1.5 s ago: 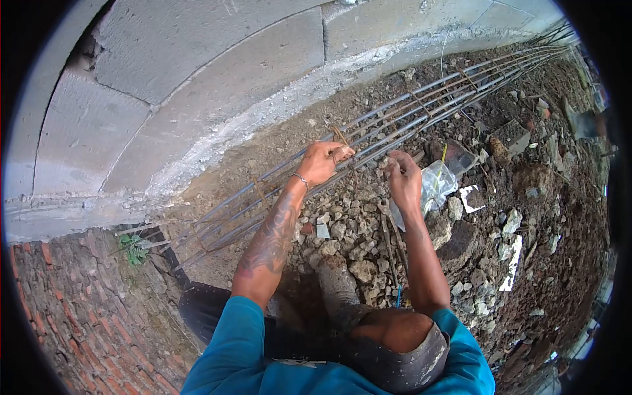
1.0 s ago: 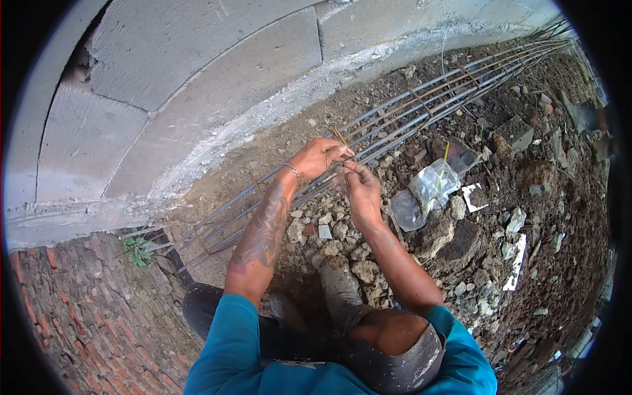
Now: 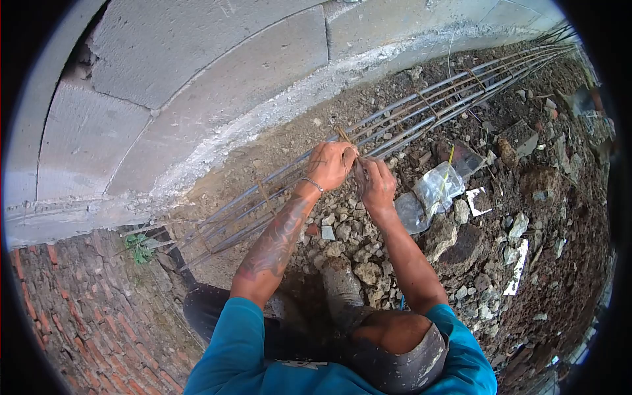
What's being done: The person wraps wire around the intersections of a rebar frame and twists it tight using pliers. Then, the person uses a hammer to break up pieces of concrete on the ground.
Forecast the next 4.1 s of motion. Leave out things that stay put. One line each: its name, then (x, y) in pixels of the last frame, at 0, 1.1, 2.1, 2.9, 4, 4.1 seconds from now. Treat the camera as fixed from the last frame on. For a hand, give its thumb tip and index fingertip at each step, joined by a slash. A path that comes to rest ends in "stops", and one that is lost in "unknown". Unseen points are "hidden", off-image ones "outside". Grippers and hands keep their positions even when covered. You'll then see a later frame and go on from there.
long metal pliers: (395, 246) (395, 246) (391, 213) (372, 206) (366, 208) (371, 204)
thin tie wire: (357, 158) (357, 175) (350, 173) stops
left hand: (355, 150)/(352, 153) (326, 184)/(344, 164) (338, 186)/(346, 177) (341, 186)/(347, 180) (343, 189)/(348, 181) (346, 193)/(353, 185)
right hand: (360, 167)/(364, 162) (403, 193)/(414, 183) (403, 223)/(399, 211) (381, 206)/(383, 200) (367, 212)/(371, 216) (374, 208)/(381, 211)

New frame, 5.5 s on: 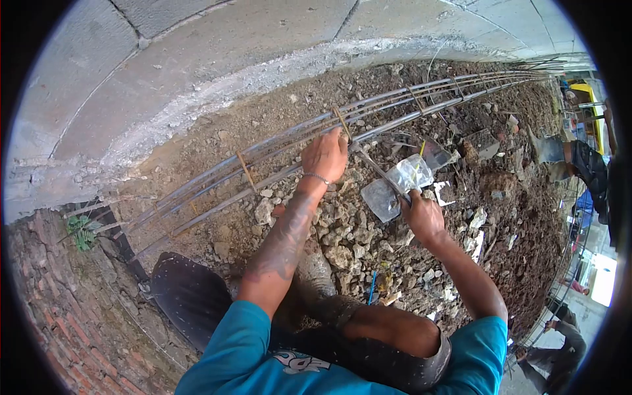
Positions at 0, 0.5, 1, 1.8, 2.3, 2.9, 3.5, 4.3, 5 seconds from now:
long metal pliers: (383, 176) (382, 172) (379, 180) (368, 172) (360, 186) (366, 180) (374, 201) (368, 181) (369, 195)
left hand: (342, 126)/(333, 127) (351, 128)/(349, 138) (351, 130)/(344, 134) (397, 161)/(389, 175) (371, 164)/(366, 179) (383, 164)/(376, 183) (383, 173)/(382, 178) (396, 191)/(360, 184) (385, 185)/(379, 202)
right hand: (403, 201)/(412, 202) (406, 193)/(412, 190) (401, 199)/(393, 200) (394, 224)/(398, 215) (351, 229)/(356, 239) (366, 235)/(381, 236) (372, 228)/(364, 232) (368, 232)/(375, 233) (362, 247)/(383, 232)

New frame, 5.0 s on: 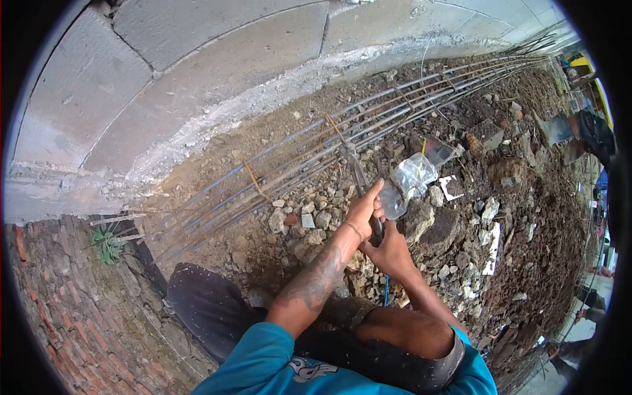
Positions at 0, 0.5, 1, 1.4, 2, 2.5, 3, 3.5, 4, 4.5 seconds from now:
long metal pliers: (362, 188) (377, 199) (409, 232) (409, 229) (411, 245) (404, 272) (496, 248) (496, 260) (482, 248) (485, 249)
left hand: (381, 180)/(378, 198) (392, 210)/(390, 216) (319, 154)/(310, 121) (321, 157)/(307, 123) (392, 237)/(388, 243) (389, 217)/(386, 230) (392, 227)/(386, 238) (402, 276)/(395, 275) (386, 259)/(386, 235) (230, 205)/(209, 181)
right hand: (364, 241)/(385, 226) (373, 243)/(386, 228) (392, 266)/(398, 260) (391, 265)/(394, 259) (395, 280)/(407, 259) (406, 304)/(407, 294) (489, 275)/(499, 268) (436, 260)/(429, 254) (505, 246)/(504, 242) (498, 248)/(500, 246)

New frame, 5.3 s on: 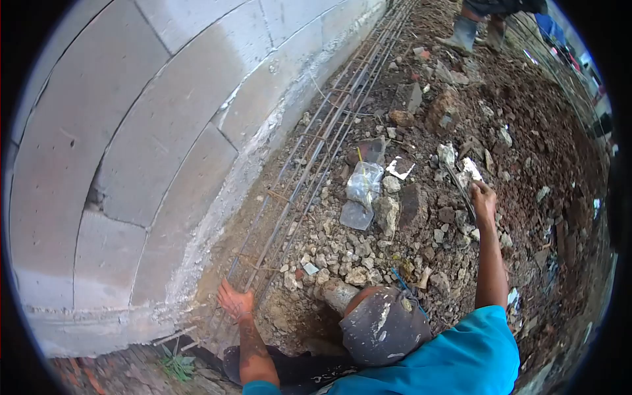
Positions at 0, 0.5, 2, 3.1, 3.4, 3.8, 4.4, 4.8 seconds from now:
long rebar cage: (294, 178) (295, 169) (293, 176) (301, 187) (302, 182) (304, 173) stops
right hand: (474, 186)/(474, 183) (472, 193)/(474, 191) (470, 190)/(472, 191) (460, 189)/(470, 183) (457, 191)/(467, 186) (457, 196)/(464, 198) stops

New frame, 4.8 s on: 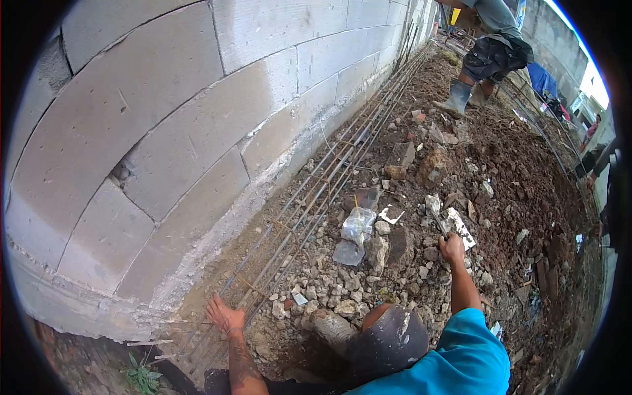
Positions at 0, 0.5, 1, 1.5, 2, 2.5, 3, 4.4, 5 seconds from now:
long rebar cage: (303, 210) (303, 208) (304, 206) (306, 207) (305, 208) (305, 209) (304, 208) (345, 165) (310, 207)

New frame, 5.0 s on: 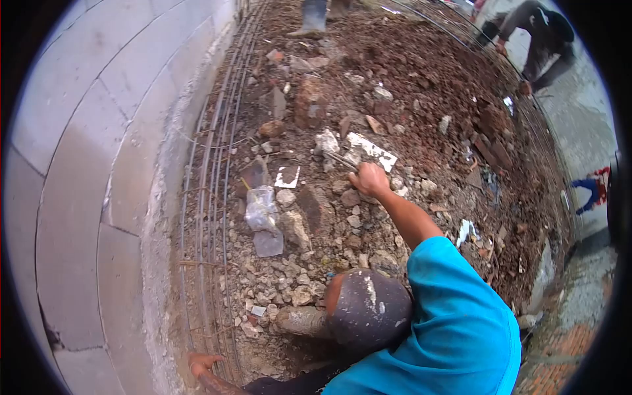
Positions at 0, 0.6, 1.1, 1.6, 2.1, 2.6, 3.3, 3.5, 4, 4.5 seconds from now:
long rebar cage: (205, 222) (199, 236) (202, 225) stops

